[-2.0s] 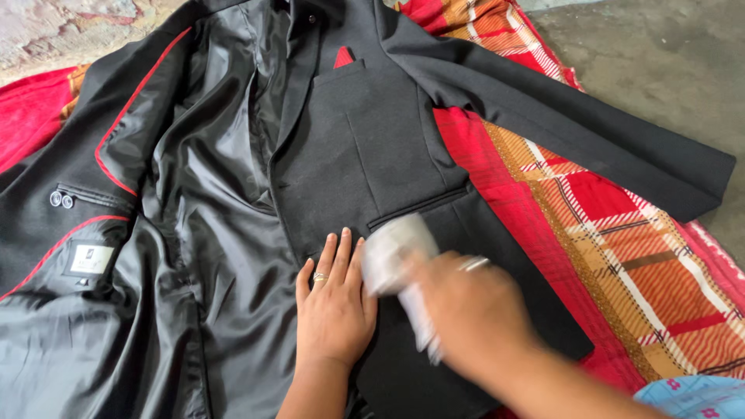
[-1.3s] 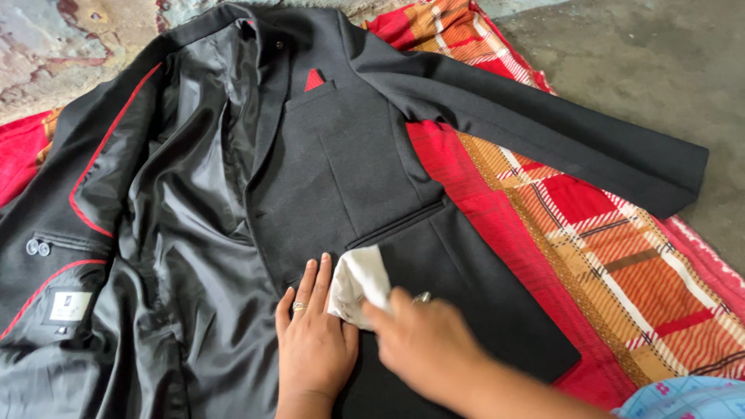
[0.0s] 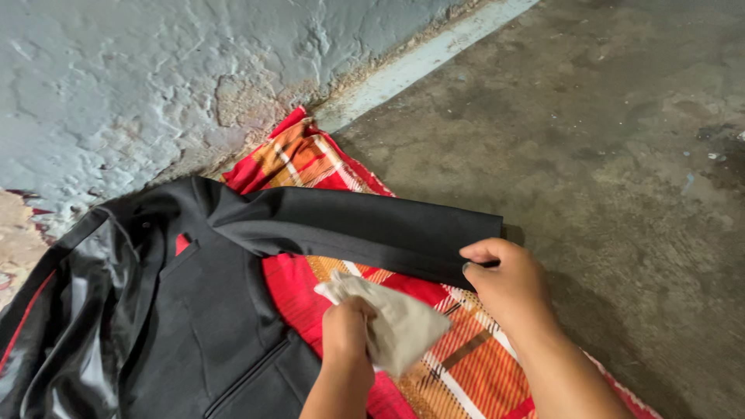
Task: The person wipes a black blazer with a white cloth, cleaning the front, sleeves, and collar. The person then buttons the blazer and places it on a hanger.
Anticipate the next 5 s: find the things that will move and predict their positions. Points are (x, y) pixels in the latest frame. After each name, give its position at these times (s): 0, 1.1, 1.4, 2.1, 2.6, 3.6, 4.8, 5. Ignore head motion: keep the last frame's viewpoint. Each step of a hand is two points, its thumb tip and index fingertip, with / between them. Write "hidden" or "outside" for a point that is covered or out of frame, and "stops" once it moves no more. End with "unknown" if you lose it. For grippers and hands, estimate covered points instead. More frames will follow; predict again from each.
white cloth: (396, 322) (380, 401) (394, 411) (428, 319) (408, 306) (335, 298) (387, 319) (326, 317)
black blazer: (186, 314) (164, 352) (170, 345) (190, 328) (194, 333) stops
left hand: (368, 304)/(373, 309) (366, 361)/(343, 392) (385, 376)/(372, 379) (432, 318)/(381, 272) (398, 349)/(415, 308) (340, 341)/(348, 296) (371, 361)/(388, 311) (320, 351)/(323, 305)
right hand: (469, 272)/(469, 255) (447, 331)/(450, 300) (461, 341)/(455, 306) (472, 329)/(463, 305) (483, 328)/(475, 322) (473, 320)/(469, 312) (481, 314)/(470, 310) (482, 317)/(473, 313)

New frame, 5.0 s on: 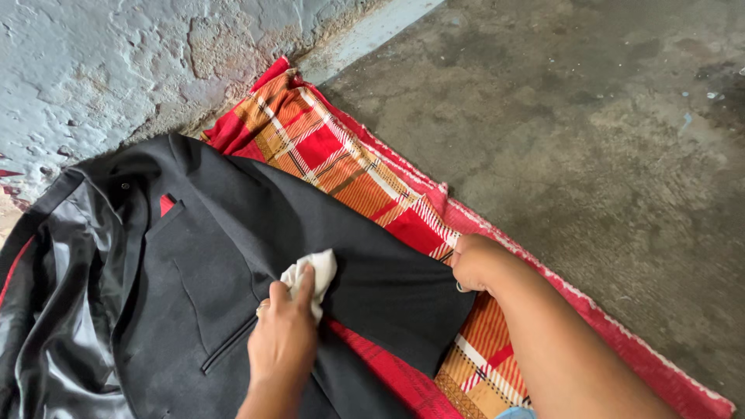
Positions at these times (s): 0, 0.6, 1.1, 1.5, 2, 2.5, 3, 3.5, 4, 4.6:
white cloth: (312, 276) (339, 232) (424, 273) (294, 254) (393, 227) (372, 259) (311, 243) (370, 203) (404, 214) (244, 227)
left hand: (307, 309)/(309, 264) (329, 263)/(338, 237) (415, 320)/(436, 279) (308, 296)/(309, 256) (406, 292)/(398, 260) (366, 310)/(357, 288) (337, 295)/(292, 256) (341, 292)/(283, 256) (339, 294)/(285, 258) (283, 253)/(267, 224)
right hand: (469, 277)/(460, 273) (464, 279)/(457, 269) (464, 284)/(462, 256) (463, 289)/(458, 273) (394, 248)/(397, 206) (400, 273)/(372, 251) (300, 287)/(269, 262) (380, 220)/(364, 194) (404, 233)/(398, 206) (257, 236)/(236, 228)

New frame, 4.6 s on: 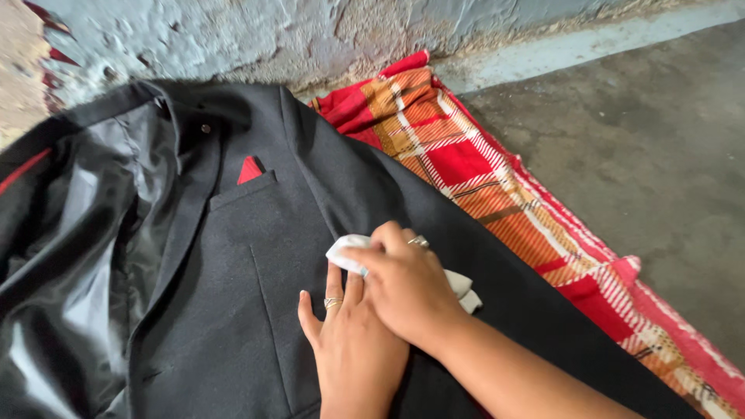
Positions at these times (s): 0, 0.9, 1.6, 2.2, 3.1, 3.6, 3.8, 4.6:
white cloth: (355, 254) (369, 197) (438, 222) (423, 255) (416, 205) (482, 217) (334, 184) (317, 183)
left hand: (393, 301)/(376, 257) (397, 304)/(362, 251) (398, 293)/(356, 247) (398, 283)/(363, 243) (397, 278)/(367, 232) (356, 233)/(341, 193) (354, 235)/(344, 198) (349, 241)/(329, 204)
right hand: (368, 270)/(346, 252) (386, 211)/(364, 200) (465, 252)/(429, 232) (441, 276)/(414, 256) (423, 234)/(400, 209) (486, 234)/(465, 192) (359, 211)/(335, 183) (331, 191)/(302, 182)

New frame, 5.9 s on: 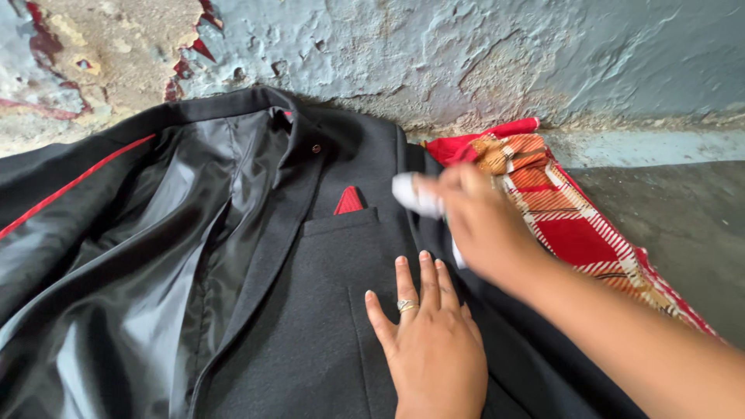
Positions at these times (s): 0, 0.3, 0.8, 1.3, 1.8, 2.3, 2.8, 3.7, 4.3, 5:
white cloth: (421, 198) (445, 244) (431, 193) (447, 176) (472, 279) (526, 236) (575, 268) (572, 264) (462, 180) (497, 205)
right hand: (455, 212)/(423, 189) (470, 259)/(430, 243) (461, 208)/(428, 187) (468, 195)/(428, 173) (504, 316)/(453, 269) (531, 223)/(504, 187) (587, 312)/(562, 260) (578, 269)/(550, 241) (480, 192)/(453, 180) (520, 237)/(490, 206)

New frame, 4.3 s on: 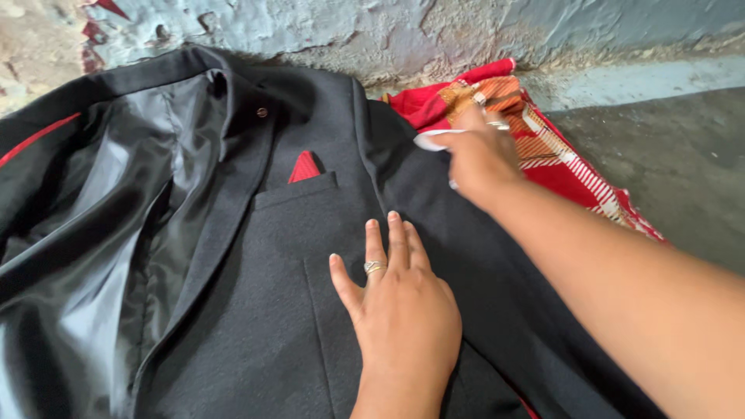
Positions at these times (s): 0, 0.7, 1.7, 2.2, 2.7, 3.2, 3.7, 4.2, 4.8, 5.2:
white cloth: (435, 143) (474, 168) (583, 236) (567, 276) (567, 319) outside outside (658, 401) outside hidden
left hand: (424, 279)/(401, 218) (433, 269)/(411, 216) (442, 268)/(413, 218) (433, 284)/(427, 226) (603, 383)/(572, 311) (597, 410)/(566, 342) (611, 415)/(579, 344) outside/(586, 382) outside/(589, 407) unknown
right hand: (455, 155)/(426, 144) (498, 200)/(467, 169) (601, 259)/(567, 216) (595, 333)/(565, 277) (596, 367)/(572, 322) outside outside outside/(653, 397) outside unknown

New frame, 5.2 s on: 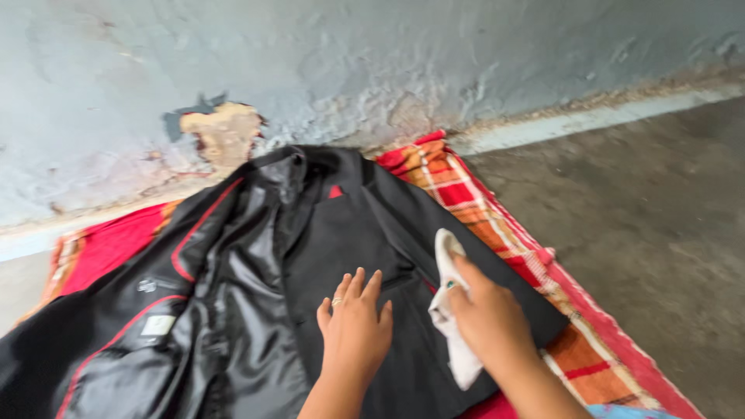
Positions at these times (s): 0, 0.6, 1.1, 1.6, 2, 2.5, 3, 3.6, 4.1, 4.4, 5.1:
white cloth: (452, 305) (193, 337) (152, 334) (159, 333) (205, 305) (325, 291) (305, 306) (262, 292) (277, 291) (280, 325) (178, 370)
black blazer: (297, 297) (297, 297) (297, 297) (267, 288) (278, 274) (300, 280) (277, 278) (285, 269) (276, 271) (277, 276) (269, 309)
left hand: (388, 304)/(376, 270) (144, 328)/(124, 308) (117, 340)/(91, 324) (79, 346)/(51, 343) (155, 302)/(147, 277) (292, 328)/(286, 296) (288, 321)/(281, 292) (174, 274)/(182, 282) (174, 278)/(155, 281) (194, 342)/(164, 331) (160, 392)/(141, 414)
right hand: (453, 288)/(458, 255) (181, 315)/(186, 310) (139, 318)/(146, 314) (151, 321)/(153, 316) (208, 297)/(202, 302) (330, 280)/(325, 284) (305, 290)/(305, 301) (247, 279)/(260, 274) (268, 275)/(282, 269) (271, 326)/(289, 306) (168, 365)/(178, 321)

